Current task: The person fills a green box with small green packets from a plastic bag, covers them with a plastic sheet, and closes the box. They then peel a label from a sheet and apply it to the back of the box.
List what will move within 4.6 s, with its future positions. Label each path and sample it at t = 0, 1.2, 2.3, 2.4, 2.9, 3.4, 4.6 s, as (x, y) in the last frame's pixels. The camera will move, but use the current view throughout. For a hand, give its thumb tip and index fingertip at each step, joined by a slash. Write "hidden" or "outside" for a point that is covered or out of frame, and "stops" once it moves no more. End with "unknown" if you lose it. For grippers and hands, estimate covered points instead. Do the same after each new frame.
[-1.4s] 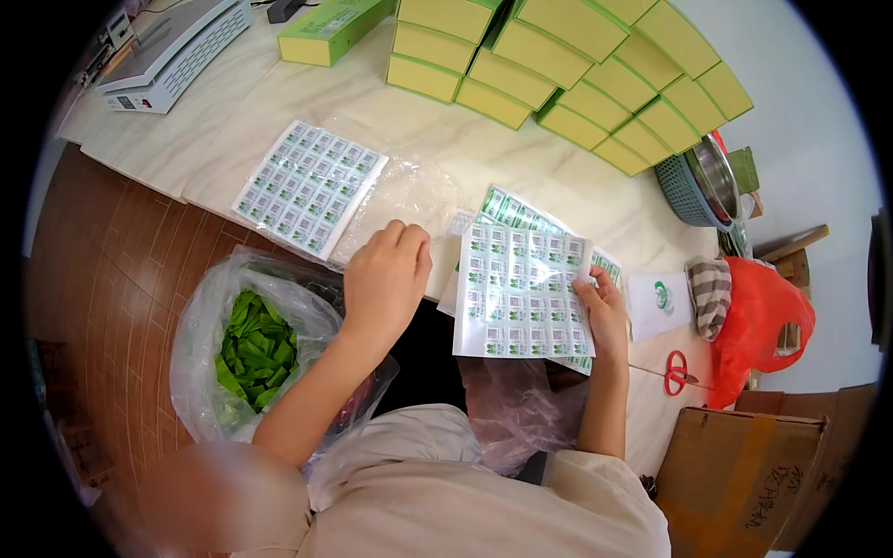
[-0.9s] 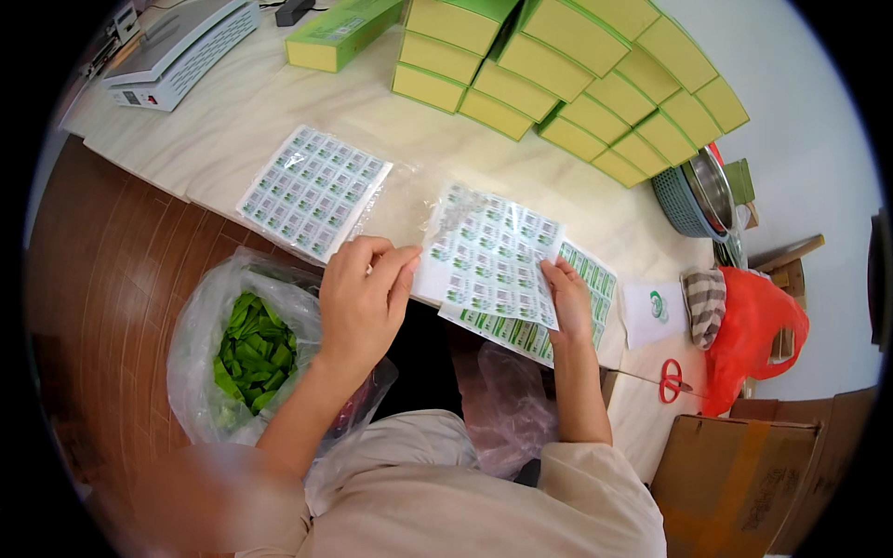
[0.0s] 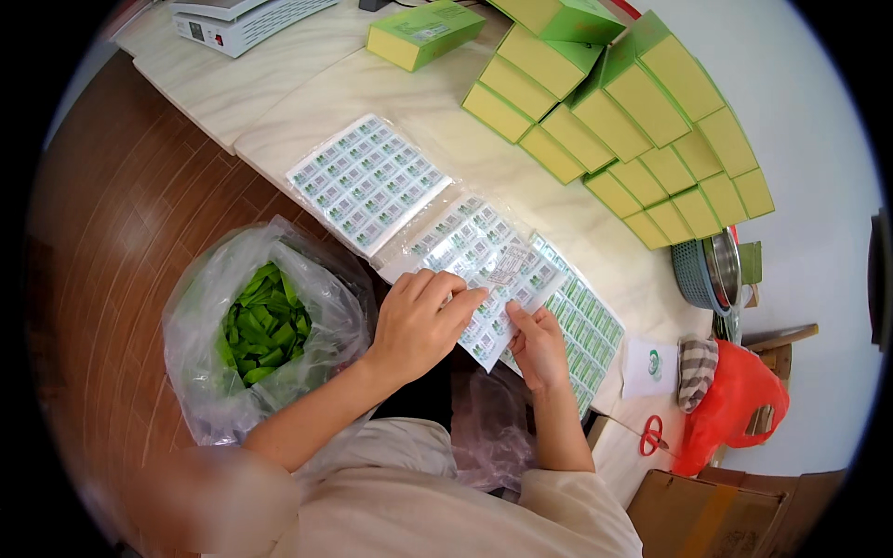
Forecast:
white QR-code label sheet: (481, 275) (387, 208) (366, 190) (366, 190) (366, 190) hidden hidden
clear plastic sleeve of label sheets: (384, 198) (384, 210) (380, 204) (381, 205) (373, 199) (364, 203) (349, 259)
left hand: (467, 308)/(482, 294) (467, 324)/(488, 309) (462, 345)/(480, 328) (461, 348)/(475, 331) (390, 311)/(371, 279) (369, 273)/(336, 253) (326, 341)/(323, 311)
right hand: (511, 306)/(501, 294) (451, 232)/(457, 257) (446, 271)/(451, 278) (490, 294)/(491, 301) (500, 195)/(502, 187) (441, 221)/(453, 205) (399, 228)/(386, 237)

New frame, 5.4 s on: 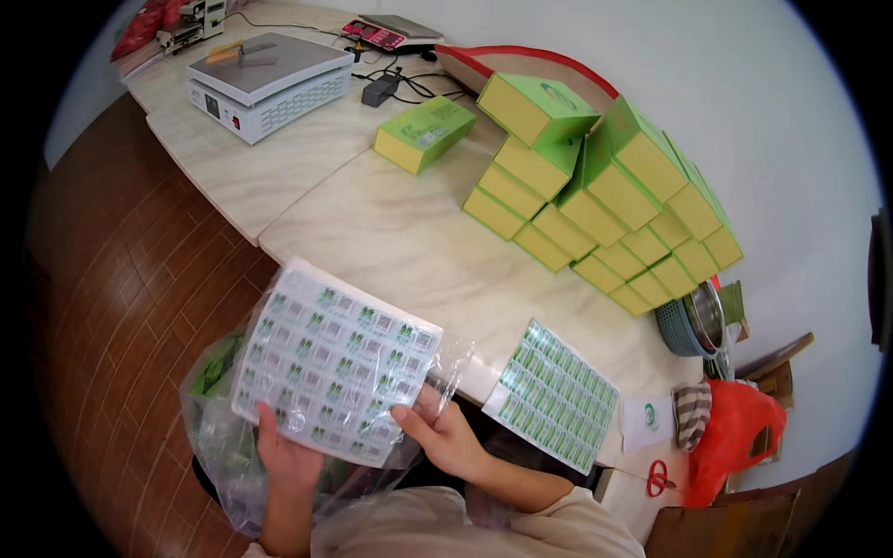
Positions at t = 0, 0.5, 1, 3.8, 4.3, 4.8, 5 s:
clear plastic sleeve of label sheets: (339, 363) (420, 384) (630, 508) hidden hidden hidden hidden
left hand: (255, 402)/(283, 363) (341, 410)/(369, 377) (443, 450)/(467, 425) (376, 453)/(387, 442) unknown
right hand: (394, 410)/(382, 386) (473, 421)/(458, 391) (659, 516)/(658, 499) unknown

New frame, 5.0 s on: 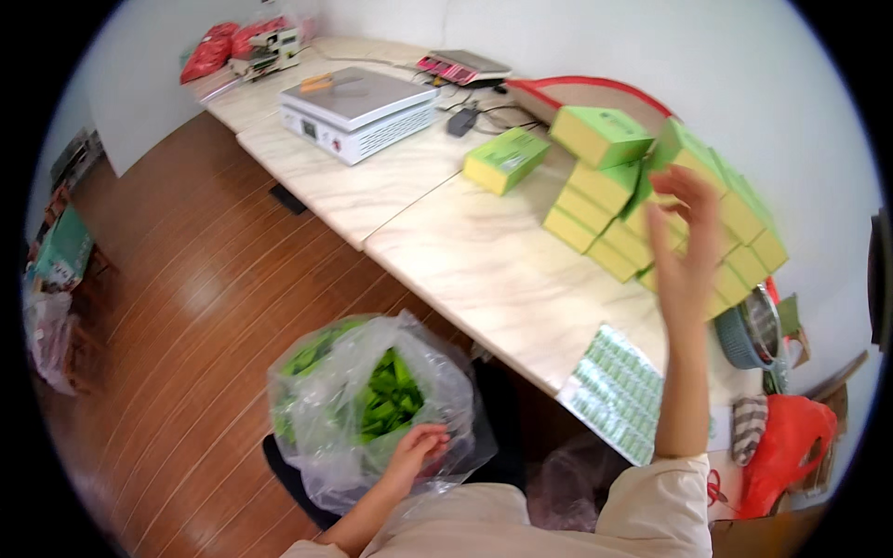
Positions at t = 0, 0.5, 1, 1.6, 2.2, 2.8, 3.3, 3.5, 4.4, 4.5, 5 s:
green label sheet: (617, 392) (617, 392) (617, 392) (617, 392) (662, 386) stops
green box with hinged lid: (601, 137) (621, 137) (591, 182) (543, 329) (549, 328) (553, 335) (560, 353) (559, 360) (557, 322) (557, 319) (554, 305)
left hand: (442, 434)/(450, 427) (431, 430)/(439, 424) (431, 408)/(440, 401) (462, 346)/(453, 322) (475, 332)/(465, 312) (489, 352)/(470, 328) (489, 357)/(479, 336) (480, 350)/(468, 316) (504, 283)/(496, 294) (503, 268)/(494, 290) (477, 270)/(486, 276)
right hand: (664, 214)/(687, 177) (604, 174)/(620, 130) (615, 258)/(643, 216) (611, 322)/(619, 294) (656, 354)/(672, 343) (622, 369)/(627, 365) (636, 367)/(637, 366) (643, 363)/(644, 359) (626, 354)/(622, 340) (623, 357)/(617, 343) (619, 351)/(619, 333)

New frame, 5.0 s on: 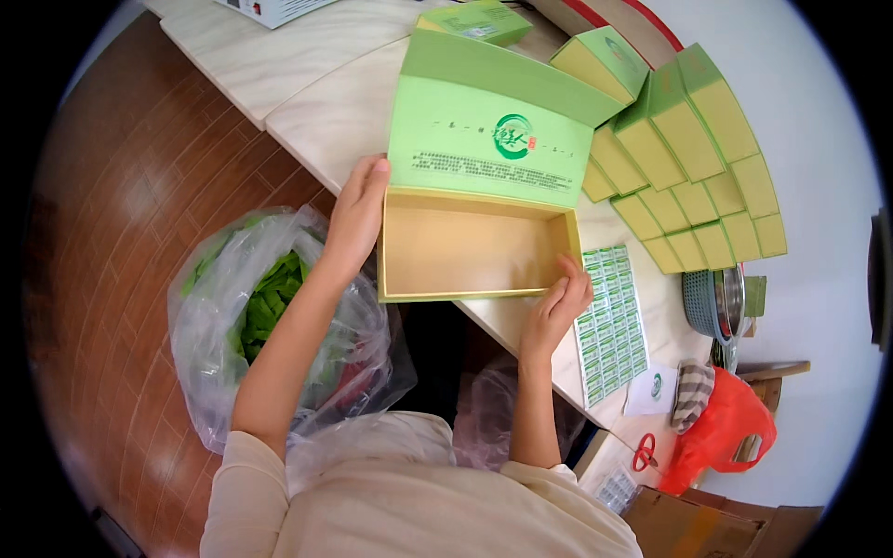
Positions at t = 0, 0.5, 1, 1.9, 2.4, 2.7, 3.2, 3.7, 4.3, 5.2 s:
bunch of small green packets: hidden hidden hidden (290, 362) (255, 371) (250, 371) (271, 370) (277, 369) (277, 364) (288, 354)
left hand: (378, 162)/(394, 168) (179, 327)/(206, 302) (242, 301)/(214, 279) (248, 348)/(258, 332) (240, 351)/(258, 345) (236, 351)/(252, 342) (256, 346)/(271, 335) (279, 354)/(274, 343) (278, 353)/(265, 336) (270, 350)/(267, 331)
right hand: (562, 285)/(564, 262) (309, 341)/(299, 332) (341, 343)/(346, 330) (296, 372)/(277, 348) (275, 357)/(270, 331) (286, 317)/(292, 300) (313, 344)/(305, 338) (327, 315)/(315, 272) (272, 343)/(279, 320) (310, 320)/(304, 331)

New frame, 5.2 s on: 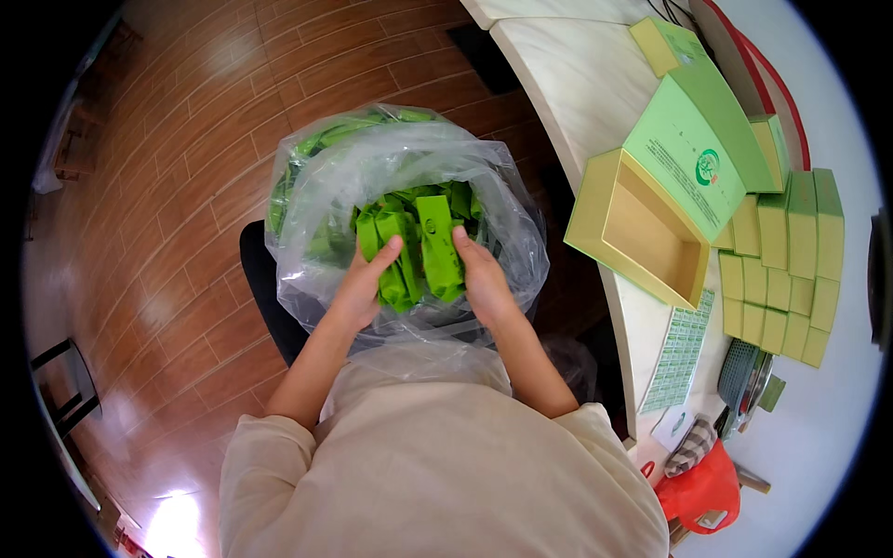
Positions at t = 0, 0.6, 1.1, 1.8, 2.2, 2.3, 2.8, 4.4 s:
green box with hinged lid: (656, 206) (670, 216) (677, 212) (677, 212) (677, 212) (677, 212) (676, 213) (666, 208)
bunch of small green packets: (412, 252) (538, 185) (672, 208) (636, 222) (625, 223) (623, 223) (623, 215) (642, 214)
left hand: (402, 241)/(391, 220) (575, 192)/(535, 108) (698, 218)/(683, 149) (664, 180)/(635, 163) (646, 187)/(643, 162) (639, 186)/(643, 160) (619, 244)/(618, 164) (331, 229)/(321, 204)
right hand: (457, 228)/(435, 236) (595, 251)/(615, 228) (718, 211)/(704, 171) (665, 195)/(654, 174) (642, 201)/(651, 169) (634, 204)/(652, 170) (644, 196)/(645, 198) (419, 228)/(416, 210)

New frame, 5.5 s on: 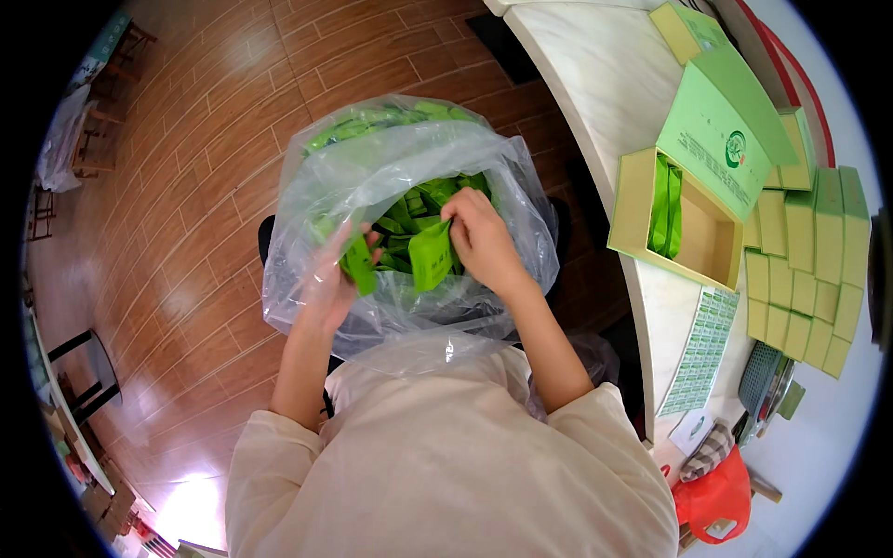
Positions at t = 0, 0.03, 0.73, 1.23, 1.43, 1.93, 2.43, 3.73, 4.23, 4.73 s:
bunch of small green packets: (356, 257) (375, 246) (395, 294) (368, 270) (367, 271) (377, 257) (381, 261) (731, 222) (711, 231) (692, 237)
left hand: (353, 224)/(369, 221) (362, 225)/(379, 222) (400, 271)/(401, 248) (364, 244)/(371, 239) (359, 240)/(372, 238) (381, 238)/(387, 231) (381, 239)/(392, 235) (756, 228)/(730, 162) (740, 206)/(722, 176) (713, 194)/(693, 180)
right hand: (446, 225)/(442, 218) (442, 229)/(437, 221) (405, 269)/(403, 253) (404, 239)/(405, 211) (412, 222)/(414, 211) (462, 255)/(462, 230) (497, 248)/(495, 241) (759, 212)/(760, 177) (742, 209)/(727, 190) (718, 201)/(697, 192)

